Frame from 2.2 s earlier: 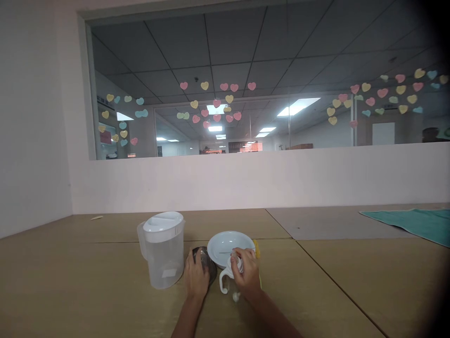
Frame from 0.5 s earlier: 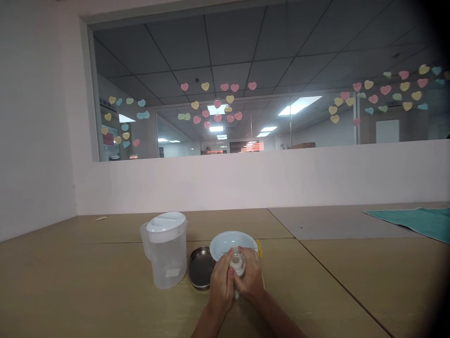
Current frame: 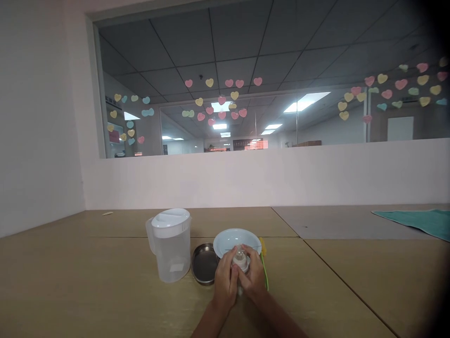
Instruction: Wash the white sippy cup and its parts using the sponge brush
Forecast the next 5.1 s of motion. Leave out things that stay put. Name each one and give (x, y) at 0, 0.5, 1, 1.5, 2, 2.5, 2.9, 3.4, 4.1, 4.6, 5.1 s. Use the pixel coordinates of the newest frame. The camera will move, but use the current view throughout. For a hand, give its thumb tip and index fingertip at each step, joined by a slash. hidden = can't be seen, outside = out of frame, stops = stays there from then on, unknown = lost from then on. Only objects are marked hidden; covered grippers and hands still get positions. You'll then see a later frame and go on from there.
left hand: (235, 266)/(236, 249) (234, 265)/(236, 248) (234, 264)/(235, 248) (241, 276)/(232, 247) stops

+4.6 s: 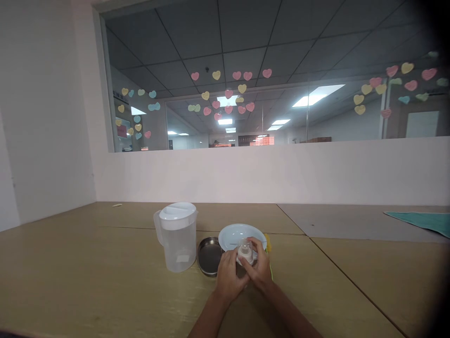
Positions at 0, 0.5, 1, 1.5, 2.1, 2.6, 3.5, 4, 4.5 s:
clear dome cap: (246, 250) (246, 249) (245, 250) (246, 250) (245, 250) (249, 248) (261, 232) (260, 237) (251, 240)
right hand: (243, 256)/(248, 240) (243, 255)/(248, 240) (243, 258)/(246, 242) (244, 258)/(246, 239) (244, 259)/(246, 240) (246, 255)/(250, 237) (257, 236)/(267, 223) (254, 238)/(258, 228) (255, 236)/(250, 236)

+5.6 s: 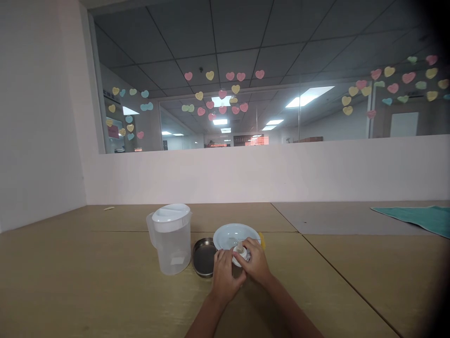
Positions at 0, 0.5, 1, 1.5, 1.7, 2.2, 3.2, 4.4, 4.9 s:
white screw collar: (240, 253) (240, 254) (240, 254) (240, 254) (239, 253) (239, 254) (246, 244) (265, 229) (267, 226)
clear nipple with straw: (240, 248) (239, 247) (239, 247) (240, 247) (239, 246) (239, 247) (248, 252) (266, 233) (267, 230)
left hand: (242, 268)/(239, 252) (242, 267)/(236, 245) stops
right hand: (236, 251)/(240, 249) (243, 251)/(240, 241) (239, 255)/(238, 242) (250, 250)/(245, 238) (242, 255)/(239, 242) (241, 257)/(238, 246) (244, 249)/(249, 240) (262, 228)/(273, 229) (266, 226)/(275, 227)

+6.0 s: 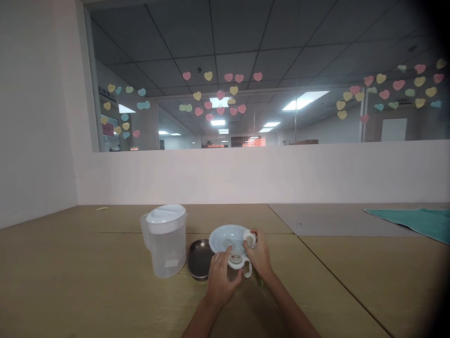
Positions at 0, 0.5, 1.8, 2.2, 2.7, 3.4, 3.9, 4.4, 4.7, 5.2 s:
white screw collar: (250, 239) (244, 241) (239, 243) (241, 236) (240, 235) (239, 238) (232, 231) (218, 244) (221, 247) (223, 247)
clear nipple with straw: (251, 241) (246, 242) (241, 243) (243, 239) (242, 238) (243, 238) (244, 237) (250, 242) (249, 243) (245, 243)
left hand: (239, 269)/(233, 247) (240, 269)/(233, 247) (240, 269)/(234, 248) (241, 268)/(233, 246) (226, 251)/(230, 237) (236, 245)/(246, 232) (229, 240)/(228, 224) (220, 246)/(215, 231) (221, 248)/(224, 243) (220, 246)/(221, 240)
right hand: (248, 241)/(250, 233) (243, 243)/(245, 236) (239, 243)/(242, 239) (241, 241)/(243, 230) (240, 240)/(242, 230) (243, 243)/(240, 233) (249, 238)/(243, 232) (250, 241)/(249, 237) (249, 244)/(247, 242) (251, 235)/(245, 242)

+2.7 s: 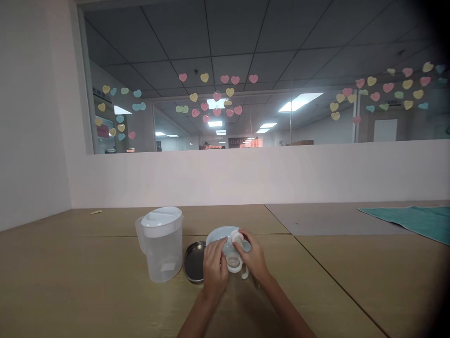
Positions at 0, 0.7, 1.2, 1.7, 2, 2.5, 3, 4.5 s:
white screw collar: (237, 238) (235, 240) (229, 234) (215, 247) (218, 250) (220, 249) stops
clear nipple with straw: (239, 240) (240, 240) (241, 239) (248, 244) (246, 245) (242, 245) hidden hidden
clear pitcher with white lid: (163, 245) (163, 245) (163, 245) (163, 245) (163, 245) (163, 245) (163, 244) (176, 237)
left hand: (222, 254)/(227, 240) (233, 248)/(242, 234) (226, 242)/(224, 226) (217, 248)/(212, 233) (218, 250)/(221, 245) (217, 248)/(219, 242) (184, 238)/(149, 241) (184, 246)/(177, 235)
right hand: (237, 242)/(238, 232) (240, 245)/(237, 235) (246, 240)/(240, 234) (247, 243)/(247, 239) (246, 245)/(244, 244) (248, 237)/(242, 244) (238, 247)/(237, 258) (239, 248)/(239, 260)

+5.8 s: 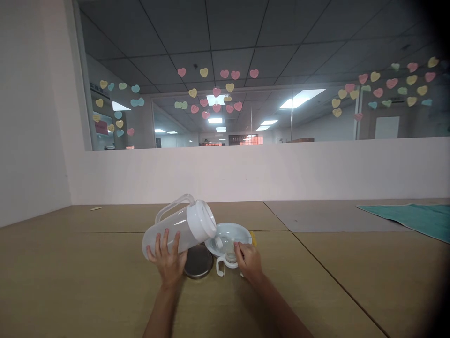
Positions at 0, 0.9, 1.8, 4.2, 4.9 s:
clear nipple with straw: hidden hidden hidden (225, 238) (222, 217)
clear pitcher with white lid: (179, 232) (175, 228) (165, 235) (163, 239) (163, 239)
yellow sponge brush with green handle: (254, 239) (254, 239) (254, 239) (259, 236) (237, 218)
left hand: (186, 243)/(178, 233) (185, 241)/(157, 234) (180, 241)/(145, 241) (227, 232)/(230, 236) (229, 222)/(225, 213)
right hand: (236, 244)/(237, 255) (237, 245)/(238, 256) (236, 245)/(237, 256) (260, 247)/(258, 242) (247, 235)/(245, 229)

